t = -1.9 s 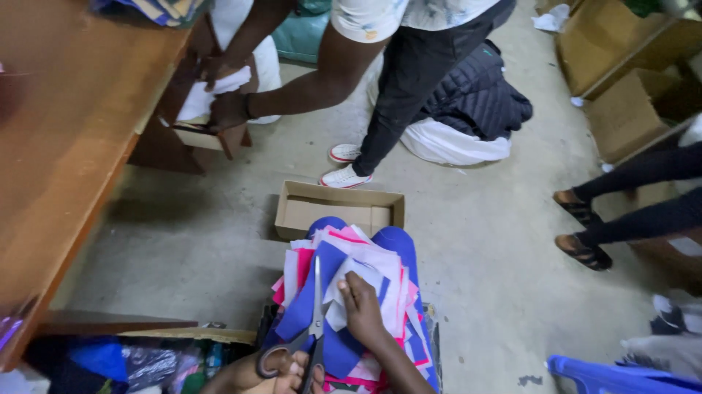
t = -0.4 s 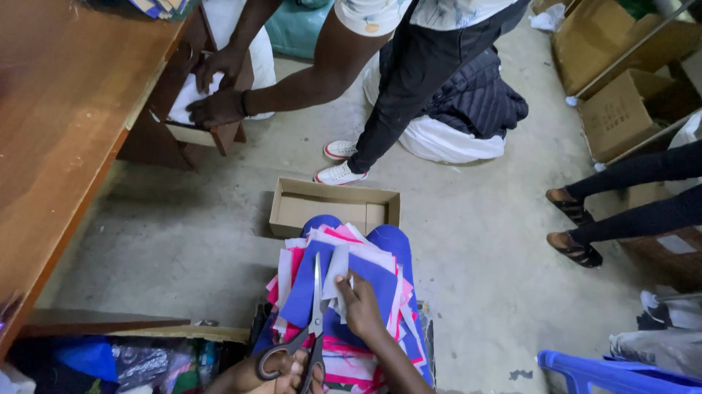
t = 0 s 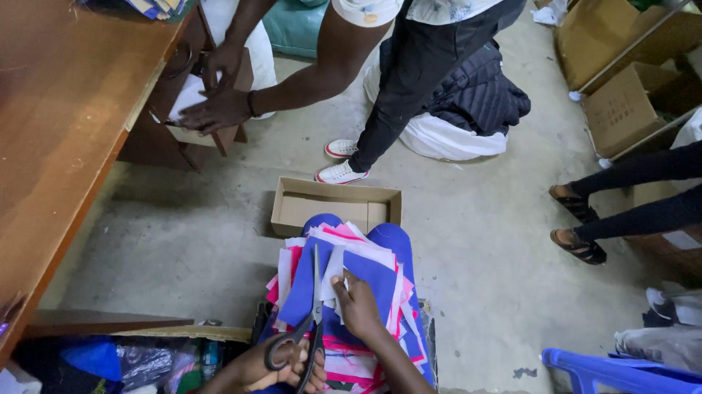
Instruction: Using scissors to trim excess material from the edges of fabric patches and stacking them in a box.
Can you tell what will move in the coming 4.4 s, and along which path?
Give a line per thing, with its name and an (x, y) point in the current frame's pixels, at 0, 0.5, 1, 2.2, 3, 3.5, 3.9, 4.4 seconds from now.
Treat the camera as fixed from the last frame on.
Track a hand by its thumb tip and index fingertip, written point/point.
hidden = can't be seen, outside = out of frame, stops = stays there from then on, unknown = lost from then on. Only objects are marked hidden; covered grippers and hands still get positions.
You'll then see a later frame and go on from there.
black-handled scissors: (317, 313) (311, 319) (309, 317) (225, 302) (262, 312) (258, 260) (279, 253) (279, 257)
blue fabric patch: (335, 288) (333, 297) (330, 300) (273, 344) hidden hidden hidden hidden
pink fabric patch with white backing: hidden hidden hidden (359, 285) (339, 284) (330, 298) stops
bunch of white backing scraps: hidden (332, 294) (333, 303) (410, 302) (358, 305) (339, 325) (335, 330) (333, 328)
left hand: (310, 350)/(324, 363) (298, 347)/(311, 368) (295, 360)/(311, 368) (237, 334)/(239, 318) (264, 365)/(272, 365) (282, 284)/(281, 281) (294, 281)/(278, 279) (285, 276)/(278, 273)
right hand: (334, 275)/(338, 293) (346, 307)/(332, 296) (350, 307)/(338, 298) (385, 290)/(387, 294) (349, 269)/(347, 276) (335, 280)/(332, 282) (332, 287)/(342, 295) (331, 285)/(336, 293)

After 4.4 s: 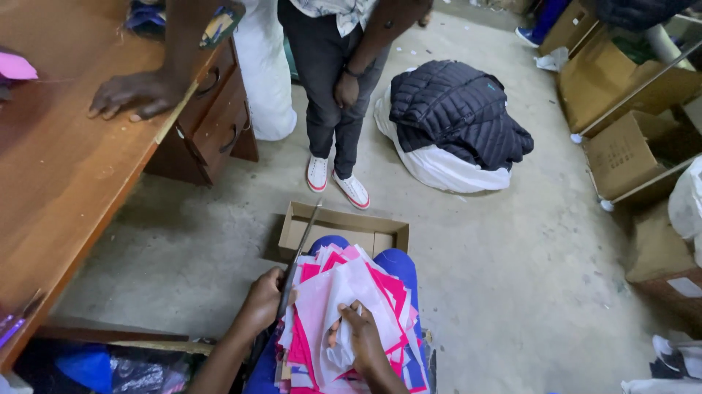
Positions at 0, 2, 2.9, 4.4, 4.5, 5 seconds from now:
black-handled scissors: (291, 274) (314, 358) (330, 336) (305, 345) (307, 342) (311, 337)
left hand: (295, 292)/(289, 290) (301, 390)/(322, 389) (327, 368)/(328, 392) (290, 376)/(302, 386) (296, 368)/(304, 385) (310, 372)/(308, 390)
right hand: (340, 305)/(345, 313) (357, 295)/(362, 300) (346, 317)/(366, 333) (338, 291)/(356, 302) (337, 292)/(346, 297) (337, 298)/(340, 283)

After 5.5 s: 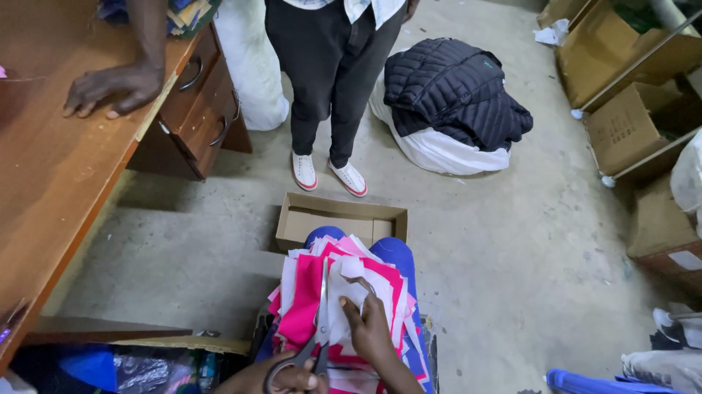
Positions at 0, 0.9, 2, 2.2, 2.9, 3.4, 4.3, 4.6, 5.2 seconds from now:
black-handled scissors: (321, 334) (340, 328) (346, 358) (308, 354) (295, 331) (286, 375) (295, 342) (301, 351) (318, 348)
pink fabric patch with white backing: (327, 301) (325, 302) (372, 283) (428, 274) (334, 315) (324, 306) (323, 303) (323, 298) (318, 305)
bunch of white backing scraps: hidden (345, 300) (423, 286) (455, 291) hidden hidden (338, 311) (327, 296) (325, 293)
left hand: (318, 377)/(320, 391) (328, 375)/(342, 373) outside outside (300, 366)/(302, 364) outside (285, 377)/outside (290, 393)/outside (316, 384)/outside
right hand: (341, 294)/(340, 282) (347, 309)/(331, 297) (409, 280)/(407, 284) (450, 284)/(447, 282) (336, 295)/(337, 297) (323, 294)/(323, 291) (327, 310)/(320, 305) (310, 297)/(324, 289) (333, 308)/(324, 283)

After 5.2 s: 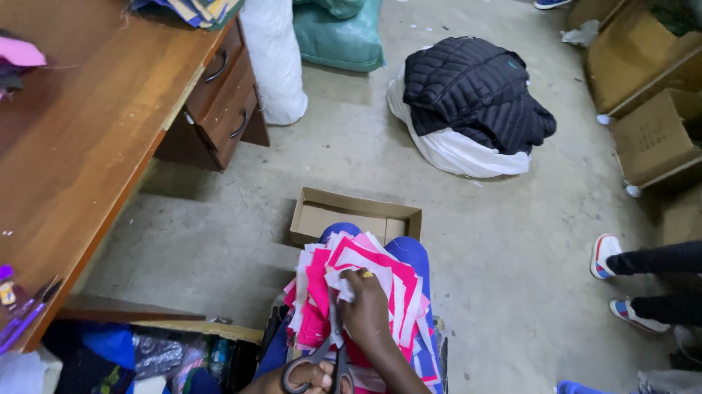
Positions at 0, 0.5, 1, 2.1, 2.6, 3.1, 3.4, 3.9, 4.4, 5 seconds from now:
black-handled scissors: (335, 337) (339, 337) (323, 351) (301, 274) (355, 294) (302, 323) (295, 377) (305, 358) (309, 352) (315, 341)
pink fabric patch with white backing: (335, 295) (355, 313) (362, 312) (340, 331) (383, 316) (347, 310) (355, 306) (344, 304) (344, 304) (350, 307)
bunch of white backing scraps: (342, 285) (372, 289) (382, 290) (363, 317) (404, 340) (366, 301) (360, 303) (350, 306) stops
left hand: (331, 372)/(348, 383) (328, 374)/(347, 388) (303, 387)/(314, 391) (336, 301)/(328, 294) (377, 340)/(365, 337) (308, 353)/(303, 362) outside outside outside (306, 376)/(310, 388)
right hand: (350, 300)/(342, 274) (357, 284)/(367, 274) (383, 274)/(387, 267) (352, 297)/(346, 291) (381, 320)/(389, 333) (350, 289)/(356, 305) (359, 284)/(350, 286) (336, 299)/(343, 290) stops

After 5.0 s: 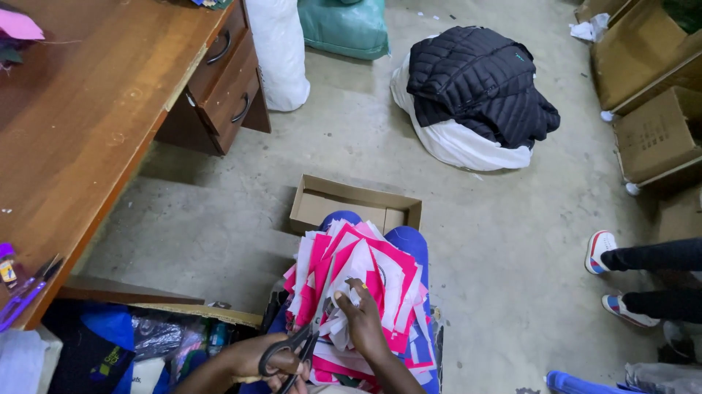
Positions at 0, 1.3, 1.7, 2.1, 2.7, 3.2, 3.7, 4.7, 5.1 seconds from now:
black-handled scissors: (314, 328) (295, 322) (309, 326) (309, 320) (309, 299) (307, 288) (287, 251) (209, 290) (263, 294)
pink fabric patch with white backing: (349, 295) (356, 298) (362, 268) (349, 261) (349, 250) (338, 252) (334, 265) (211, 357) (211, 357)
pink fabric patch with round logo: (386, 285) (386, 285) (386, 285) (386, 285) (386, 285) (386, 285) (386, 285) (386, 285) (352, 273)
bunch of white backing scraps: (349, 298) (372, 313) (360, 287) (359, 288) (342, 275) (331, 281) (360, 277) (337, 306) (350, 291)
left hand: (304, 362)/(308, 374) (261, 351)/(254, 353) (289, 367)/(298, 367) (308, 356)/(308, 366) (310, 337)/(306, 350) (311, 322)/(309, 336) (299, 255)/(295, 244) (215, 316)/(213, 313) (265, 335)/(265, 333)
right hand: (338, 291)/(345, 278) (376, 271)/(369, 265) (359, 273)/(354, 267) (358, 262)/(356, 258) (336, 276)/(341, 265) (333, 282)/(335, 268) (357, 264)/(354, 262) (331, 311)/(330, 285) (339, 296)/(338, 294)

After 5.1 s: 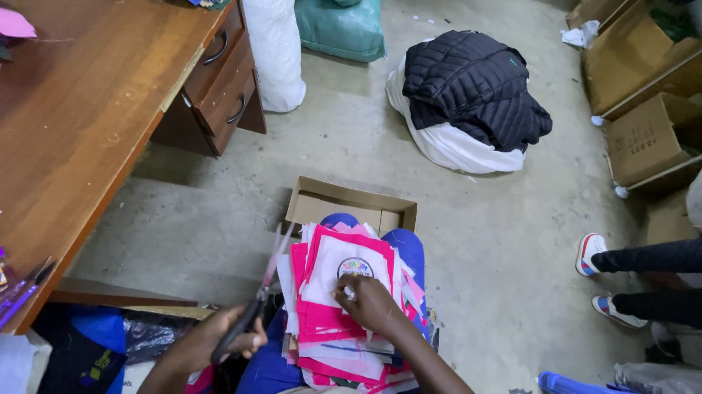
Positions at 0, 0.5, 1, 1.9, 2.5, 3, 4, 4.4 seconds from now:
black-handled scissors: (261, 295) (275, 295) (306, 252) (338, 247) (302, 340) (305, 325) (299, 317) (314, 327)
pink fabric patch with round logo: (351, 275) (352, 273) (363, 276) (368, 301) (354, 286) (350, 283) (343, 291) (352, 296)
bunch of white backing scraps: (348, 292) (331, 296) (361, 304) (382, 312) (349, 317) (344, 320) (357, 303) (371, 279)
left hand: (263, 337)/(262, 334) (282, 340)/(281, 336) (327, 293)/(325, 289) (342, 284)/(337, 273) (295, 357)/(296, 360) (306, 367)/(292, 373) (283, 352)/(271, 360) (300, 366)/(288, 367)
right hand: (336, 298)/(336, 296) (334, 297)/(331, 285) (354, 300)/(356, 305) (371, 282)/(362, 283) (358, 267)/(364, 267) (343, 270)/(342, 287) (361, 276)/(352, 272) (375, 256)/(366, 273)

